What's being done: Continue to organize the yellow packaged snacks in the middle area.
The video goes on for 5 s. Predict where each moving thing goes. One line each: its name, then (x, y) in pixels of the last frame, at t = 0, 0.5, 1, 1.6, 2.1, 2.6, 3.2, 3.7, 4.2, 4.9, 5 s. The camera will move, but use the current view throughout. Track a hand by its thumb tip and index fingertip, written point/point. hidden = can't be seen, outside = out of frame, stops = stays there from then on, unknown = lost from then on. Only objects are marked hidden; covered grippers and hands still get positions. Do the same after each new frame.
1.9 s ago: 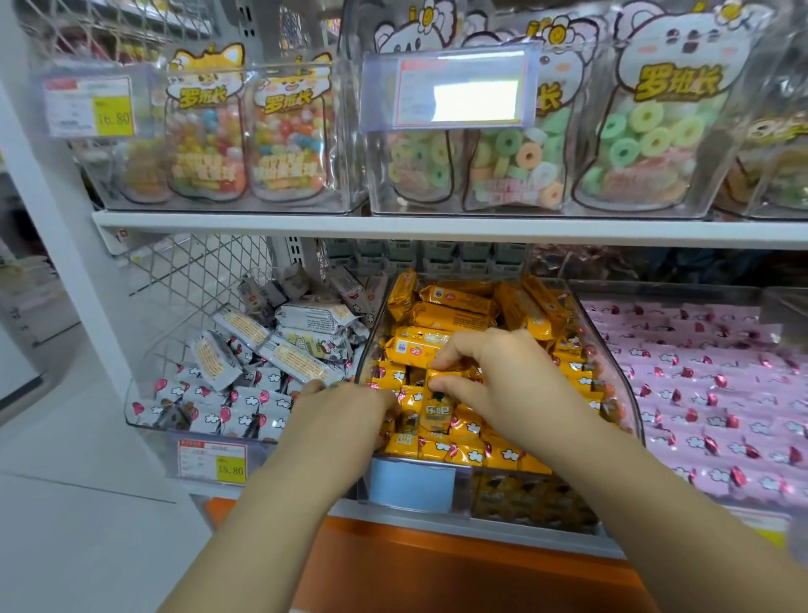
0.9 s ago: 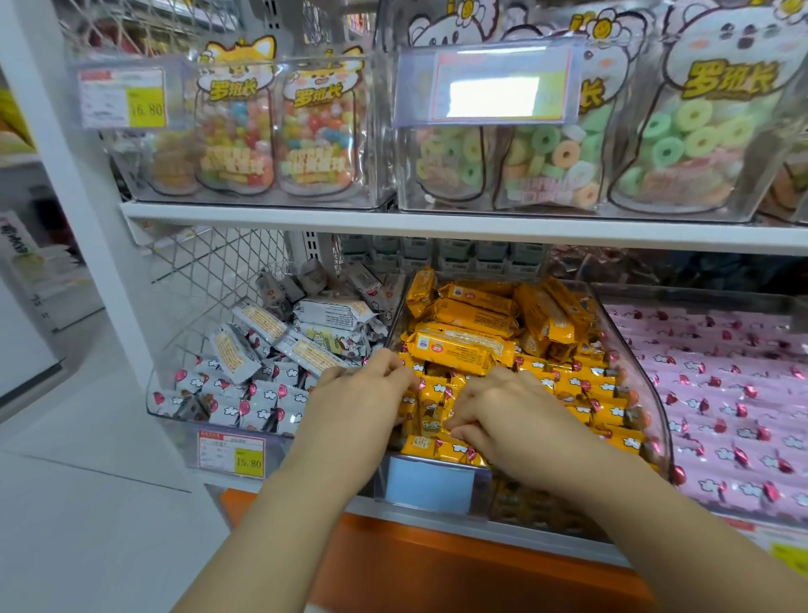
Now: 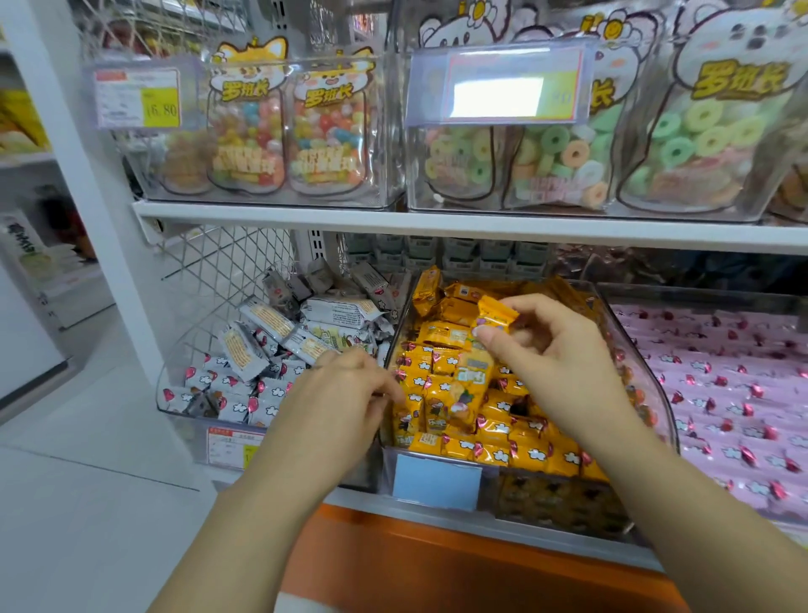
yellow snack packet: (476, 367) (431, 374) (425, 363) (427, 387) (414, 392) (390, 404) (406, 402) (390, 412) (405, 429) (414, 431) (411, 431)
left hand: (388, 385)/(411, 388) (407, 457)/(417, 435) (411, 380)/(407, 394) (404, 380)/(409, 372) (381, 430)/(418, 431) (358, 412)/(377, 419) (357, 408)/(378, 412) (352, 398)/(373, 396) (367, 429)/(413, 416) (381, 440)/(418, 397) (380, 439)/(417, 396)
right hand: (479, 327)/(484, 305) (441, 341)/(454, 322) (452, 363)/(472, 357) (434, 346)/(435, 322) (408, 359)/(410, 333) (387, 380)/(386, 351) (403, 368)/(417, 348) (368, 430)/(382, 399) (410, 408)/(396, 408) (411, 429)/(424, 425) (418, 414)/(420, 416)

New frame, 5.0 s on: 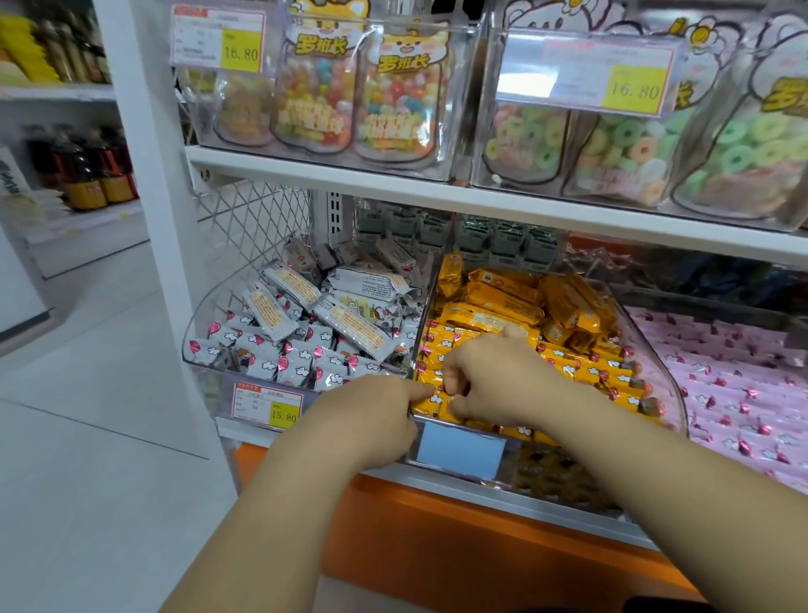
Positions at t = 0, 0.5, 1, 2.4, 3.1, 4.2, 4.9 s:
yellow snack packet: (490, 322) (490, 322) (490, 322) (494, 293) (521, 292) (478, 359) (455, 388)
left hand: (411, 406)/(445, 370) (412, 406)/(444, 368) (409, 407)/(444, 367) (437, 373)/(450, 356) (436, 331)/(445, 314) (428, 374)/(440, 354) (422, 379)/(440, 353)
right hand: (444, 387)/(447, 389) (446, 383)/(449, 374) (451, 388)/(456, 380) (509, 293)/(510, 287) (533, 280)/(541, 254) (467, 346)/(479, 332) (437, 395)/(454, 372)

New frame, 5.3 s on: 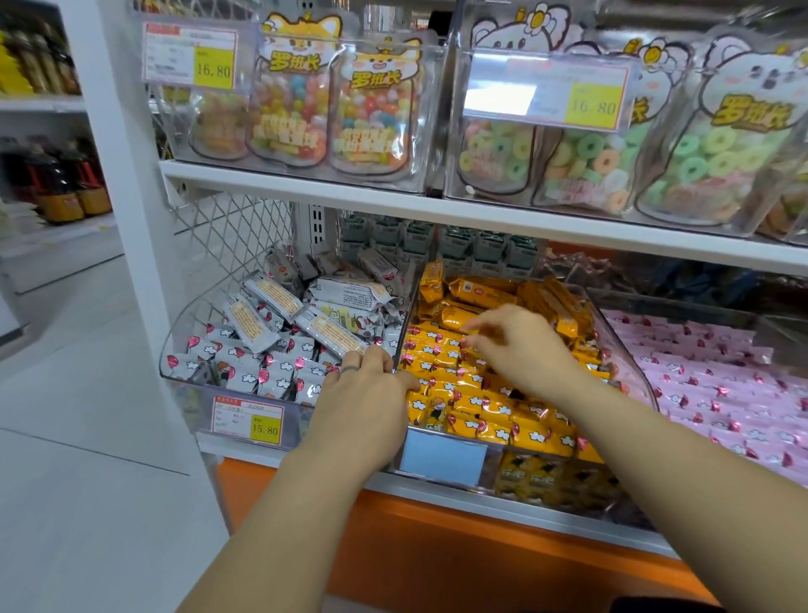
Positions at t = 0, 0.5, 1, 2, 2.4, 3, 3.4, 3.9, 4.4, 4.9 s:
yellow snack packet: (462, 320) (479, 306) (493, 325) (442, 402) (428, 411) hidden hidden hidden hidden hidden
yellow snack packet: (545, 307) (545, 307) (545, 307) (545, 307) (545, 307) (545, 307) (545, 307) (545, 307) (556, 303) (555, 332)
left hand: (405, 383)/(424, 359) (411, 383)/(426, 361) (415, 387)/(425, 367) (402, 371)/(408, 370) (422, 396)/(416, 389) (491, 384)/(491, 339) (503, 392)/(501, 362) (504, 375)/(502, 353) (508, 346)/(513, 326) (523, 347)/(521, 303)
right hand: (462, 333)/(454, 323) (498, 320)/(496, 291) (515, 295)/(520, 281) (420, 404)/(426, 386) (424, 408)/(423, 413) (540, 382)/(522, 348) (521, 404)/(498, 381) (558, 334)/(545, 318) (563, 303)/(557, 285) (602, 322)/(593, 301)

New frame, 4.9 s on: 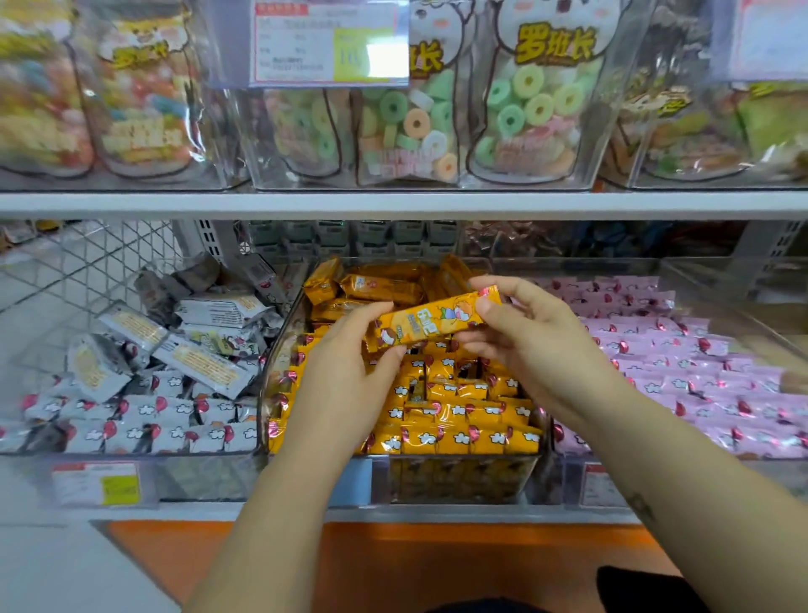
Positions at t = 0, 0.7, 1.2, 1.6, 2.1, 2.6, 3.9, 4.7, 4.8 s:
yellow snack packet: (432, 320) (445, 348) (432, 355) (420, 380) (437, 381) hidden hidden hidden hidden
yellow snack packet: hidden (464, 282) (464, 282) (464, 282) (464, 282) (464, 282) (469, 306) (464, 339) (466, 346)
left hand: (402, 342)/(394, 294) (385, 362)/(386, 371) (377, 344)/(384, 353) (385, 358)/(385, 369) (421, 367)/(427, 352) (433, 372)/(441, 366) (401, 287)/(413, 290) (469, 339)/(464, 303) (474, 345)/(473, 309)
right hand: (474, 302)/(463, 281) (447, 325)/(454, 300) (427, 338)/(422, 307) (407, 376)/(400, 355) (433, 350)/(432, 371) (500, 350)/(484, 330) (517, 332)/(527, 264) (514, 337)/(502, 316) (514, 337)/(501, 316)

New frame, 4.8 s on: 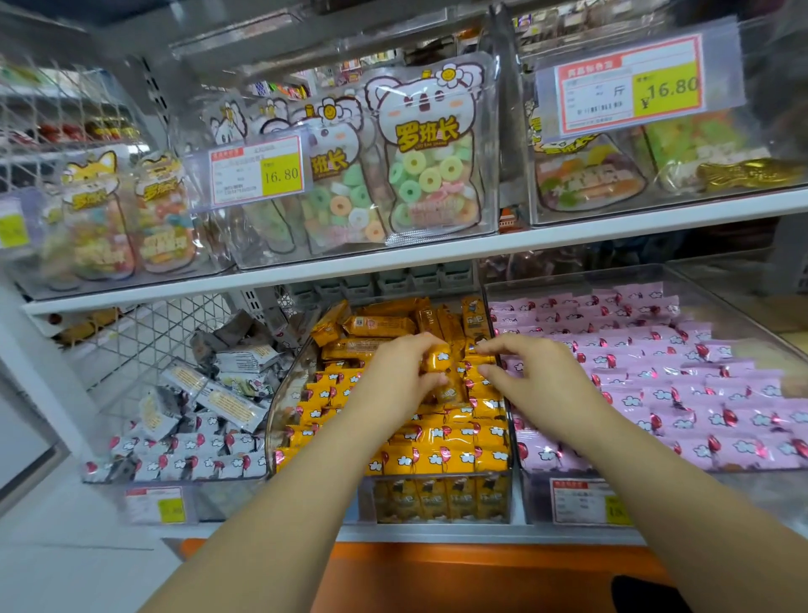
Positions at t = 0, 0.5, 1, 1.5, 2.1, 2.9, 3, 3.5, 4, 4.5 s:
yellow snack packet: (442, 373) (450, 392) (457, 392) hidden hidden hidden hidden hidden hidden hidden
yellow snack packet: (428, 320) (428, 320) (428, 320) (428, 320) (422, 327) (371, 340) (362, 339) (356, 352) (372, 365) (402, 382)
left hand: (450, 371)/(450, 338) (446, 386)/(449, 371) (449, 388)/(458, 383) (443, 347)/(439, 309) (418, 327)/(410, 316) (335, 328)/(334, 298) (347, 334)/(342, 300) (356, 341)/(358, 309) (374, 358)/(387, 325) (394, 382)/(404, 364)
right hand: (478, 361)/(469, 342) (478, 360)/(469, 342) (482, 359)/(472, 343) (486, 357)/(472, 343) (484, 358)/(469, 348) (390, 350)/(396, 327) (376, 355)/(388, 335) (398, 385)/(402, 388) stops

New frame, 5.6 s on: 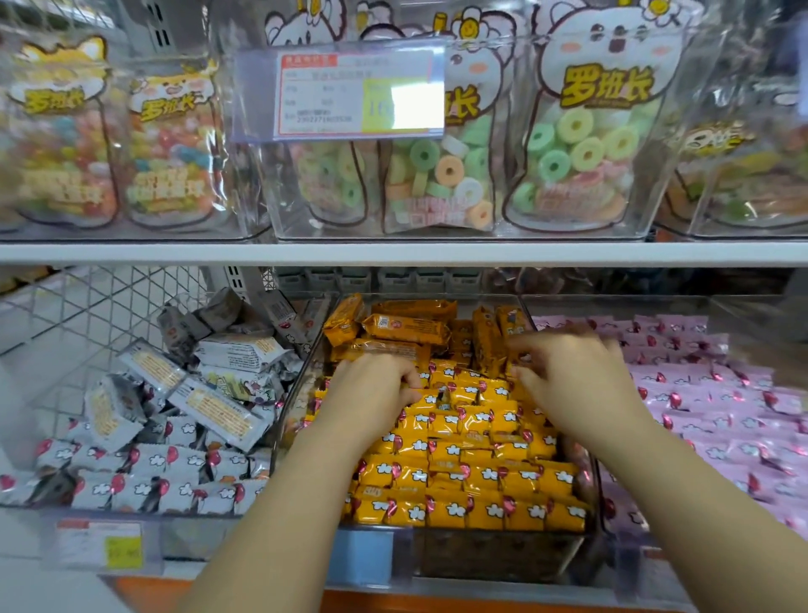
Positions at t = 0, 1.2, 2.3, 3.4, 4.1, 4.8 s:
yellow snack packet: (487, 339) (458, 324) (433, 360) (446, 388) hidden hidden
left hand: (424, 386)/(423, 384) (436, 302)/(432, 296) (429, 352)/(417, 293) (438, 392)/(445, 385) (492, 387)/(502, 377) (515, 333)/(499, 327)
right hand: (505, 354)/(497, 326) (474, 354)/(477, 362) (477, 369)/(471, 378) (485, 377)/(472, 383) (547, 365)/(535, 348) (550, 360)/(532, 342)

